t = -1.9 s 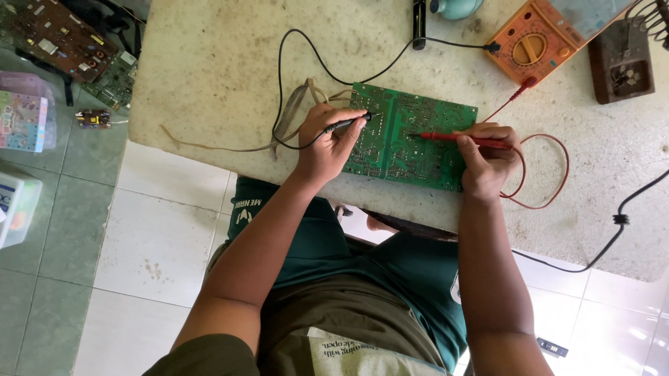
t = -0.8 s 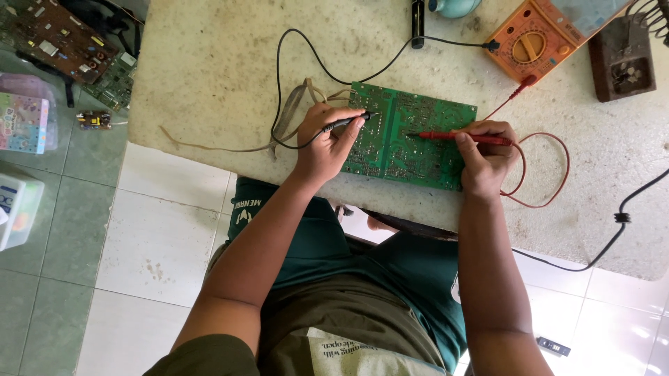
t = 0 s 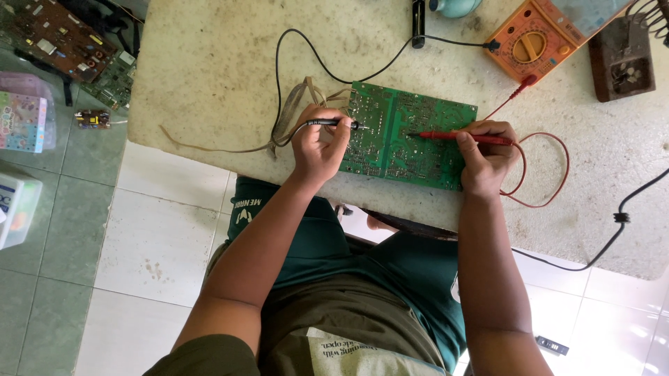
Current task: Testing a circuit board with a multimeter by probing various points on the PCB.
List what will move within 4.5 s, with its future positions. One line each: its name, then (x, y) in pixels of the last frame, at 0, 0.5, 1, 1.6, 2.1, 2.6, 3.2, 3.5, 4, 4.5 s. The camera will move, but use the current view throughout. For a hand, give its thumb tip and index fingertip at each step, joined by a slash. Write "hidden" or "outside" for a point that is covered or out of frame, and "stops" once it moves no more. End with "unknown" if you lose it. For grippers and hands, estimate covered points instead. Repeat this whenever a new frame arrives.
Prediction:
black multimeter probe: (334, 122) (338, 121) (337, 121) (337, 120) (337, 121) (338, 121) (356, 138) stops
red multimeter probe: (461, 137) (461, 137) (462, 138) (490, 143) (491, 145) (488, 144) (487, 144) (487, 145) (488, 143) (475, 147)
left hand: (349, 119)/(346, 121) (350, 120)/(349, 123) (352, 120)/(350, 123) (351, 120)/(349, 123) (351, 119)/(348, 122) (353, 122)/(351, 125) (372, 141)/(373, 137) stops
right hand: (458, 130)/(473, 133) (458, 128)/(473, 133) (459, 129)/(475, 132) (500, 132)/(519, 135) (500, 130)/(518, 135) (497, 130)/(516, 135) (495, 129)/(513, 135) (497, 129)/(514, 134) (493, 130)/(513, 137) (474, 134)/(498, 140)

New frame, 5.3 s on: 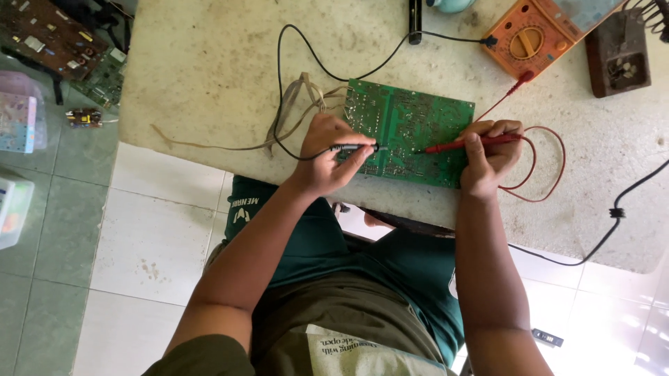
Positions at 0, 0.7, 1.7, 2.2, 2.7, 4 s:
red multimeter probe: (470, 143) (470, 142) (481, 137) (449, 171) (441, 188) (440, 189)
right hand: (472, 130)/(494, 136) (471, 129)/(493, 134) (488, 139)/(484, 138) (437, 161)/(450, 172) (433, 175)/(442, 189) (433, 175)/(439, 190)

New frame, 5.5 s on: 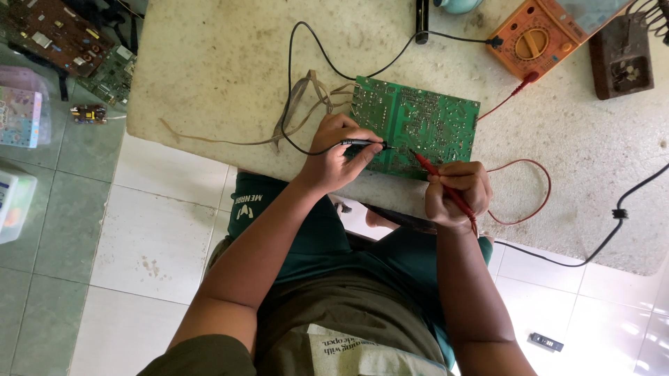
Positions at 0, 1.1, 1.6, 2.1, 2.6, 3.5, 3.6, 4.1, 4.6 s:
red multimeter probe: (443, 185) (444, 185) (444, 185) (444, 185) (445, 184) (444, 184) (443, 184) (473, 190) (479, 207)
right hand: (436, 171)/(443, 185) (436, 172)/(443, 185) (437, 171)/(443, 183) (437, 171)/(443, 183) (437, 171)/(443, 183) (436, 172)/(443, 183) (436, 171)/(443, 183) (466, 177)/(473, 192) (472, 197)/(479, 211)

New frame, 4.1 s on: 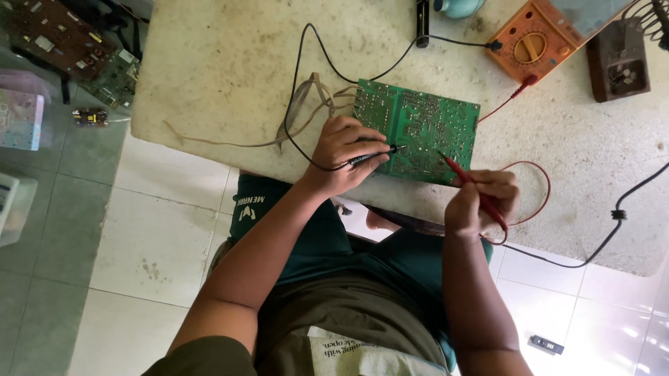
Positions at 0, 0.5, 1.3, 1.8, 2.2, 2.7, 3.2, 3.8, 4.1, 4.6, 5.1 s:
red multimeter probe: (475, 192) (480, 209) (482, 209) (483, 209) (484, 209) (483, 208) (484, 207) (486, 205) stops
right hand: (467, 179)/(475, 194) (473, 199)/(480, 213) (477, 201)/(485, 213) (478, 201)/(485, 213) (478, 201)/(487, 212) (477, 201)/(487, 212) (477, 201)/(487, 212) (481, 201)/(489, 211) (480, 198)/(489, 209) (480, 192)/(487, 203) (481, 192)/(487, 202)

